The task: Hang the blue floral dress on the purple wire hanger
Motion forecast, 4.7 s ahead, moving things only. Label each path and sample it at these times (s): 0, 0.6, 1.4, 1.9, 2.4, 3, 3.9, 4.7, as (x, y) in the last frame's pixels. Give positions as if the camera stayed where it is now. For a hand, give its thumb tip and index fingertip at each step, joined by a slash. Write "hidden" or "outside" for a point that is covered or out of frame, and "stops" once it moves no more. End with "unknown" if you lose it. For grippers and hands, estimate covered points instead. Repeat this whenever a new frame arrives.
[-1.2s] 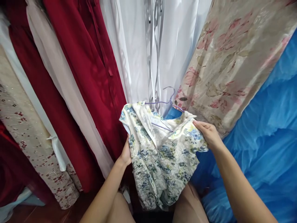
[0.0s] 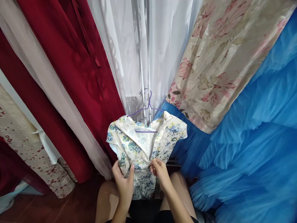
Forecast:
blue floral dress: (144, 152) (152, 145) (152, 142) (153, 139) (153, 139) (149, 142) (145, 181) (151, 155)
left hand: (134, 165)/(124, 158) (153, 168)/(157, 168) (152, 169)/(157, 164) (149, 199)/(149, 188) (146, 176)/(149, 176) (143, 112)/(145, 114) (157, 154)/(160, 156) (137, 145)/(136, 149)
right hand: (150, 160)/(152, 166) (156, 126)/(156, 130) unknown

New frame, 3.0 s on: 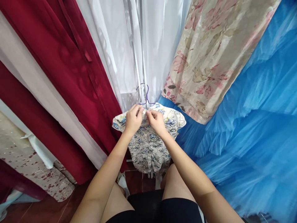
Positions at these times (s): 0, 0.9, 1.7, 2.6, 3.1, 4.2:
blue floral dress: (148, 138) (147, 175) (151, 150) (142, 138) (141, 132) (150, 141)
purple wire hanger: (147, 103) (147, 103) (147, 103) (140, 108) (145, 104) (143, 109)
left hand: (141, 108)/(143, 110) (158, 148)/(161, 150) (138, 142)/(137, 145) (106, 111)/(110, 109) (105, 100)/(111, 98) (108, 100)/(110, 98)
right hand: (146, 112)/(147, 120) (152, 168)/(151, 161) (164, 112)/(165, 114) (157, 110)/(155, 115) (160, 110)/(158, 114) (161, 117)/(163, 124)

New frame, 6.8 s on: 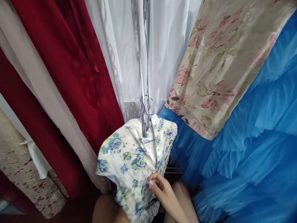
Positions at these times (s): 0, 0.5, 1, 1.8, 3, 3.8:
blue floral dress: (137, 164) (146, 154) (137, 159) (143, 155) (150, 159) (171, 192)
purple wire hanger: (144, 130) (146, 124) stops
right hand: (150, 181)/(149, 183) (153, 160)/(156, 159) (151, 167)/(152, 171) (146, 126)/(147, 130) (156, 157)/(157, 162) (166, 176)/(171, 182)

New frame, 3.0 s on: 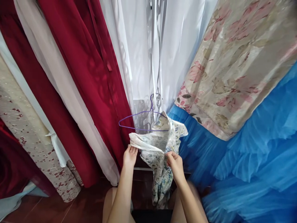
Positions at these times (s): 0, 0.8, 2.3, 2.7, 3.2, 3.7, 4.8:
blue floral dress: (160, 155) (183, 188) (157, 148) (156, 163) (139, 181) (162, 157) (156, 155)
purple wire hanger: (149, 121) (149, 121) (154, 117) (128, 125) (149, 142) (159, 118) (164, 119)
left hand: (131, 144)/(130, 143) (177, 191)/(178, 188) (135, 115)/(136, 110) (129, 114)/(127, 123) (162, 131)/(162, 128) unknown
right hand: (166, 153)/(167, 158) (178, 172)/(182, 178) (172, 121)/(171, 122) (151, 140)/(147, 138) (180, 137)/(183, 145) (196, 126)/(192, 130) (161, 162)/(162, 172)

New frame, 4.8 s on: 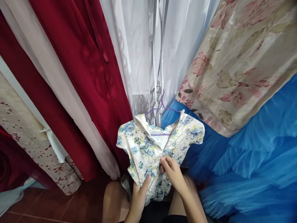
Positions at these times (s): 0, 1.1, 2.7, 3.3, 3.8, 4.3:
blue floral dress: (155, 152) (163, 152) (180, 194) (150, 154) (165, 145) (165, 154)
purple wire hanger: (161, 116) (161, 116) (161, 116) (161, 116) (169, 114) (164, 115)
left hand: (146, 175)/(143, 167) (156, 131)/(159, 123) (164, 204)/(161, 195) (126, 125)/(128, 122) (136, 117)/(139, 116) (128, 123)/(130, 123)
right hand: (161, 159)/(162, 168) (167, 119)/(165, 125) (189, 191)/(190, 186) (173, 133)/(171, 132) (197, 130)/(197, 126) (203, 125)/(190, 125)

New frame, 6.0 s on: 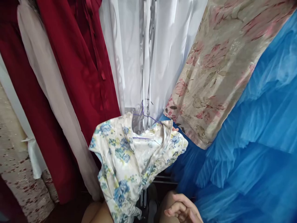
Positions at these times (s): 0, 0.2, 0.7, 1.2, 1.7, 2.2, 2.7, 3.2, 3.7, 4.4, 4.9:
blue floral dress: hidden hidden (138, 169) (139, 167) (143, 159) (141, 163) (140, 153) (151, 163) (148, 207) (174, 184) (165, 169)

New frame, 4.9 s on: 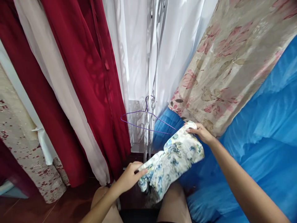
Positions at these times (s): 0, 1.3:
blue floral dress: (169, 161) (147, 146)
purple wire hanger: (148, 121) (143, 114)
left hand: (147, 170)/(146, 176) (128, 115)/(125, 114)
right hand: (186, 130)/(186, 130) (172, 122)/(169, 123)

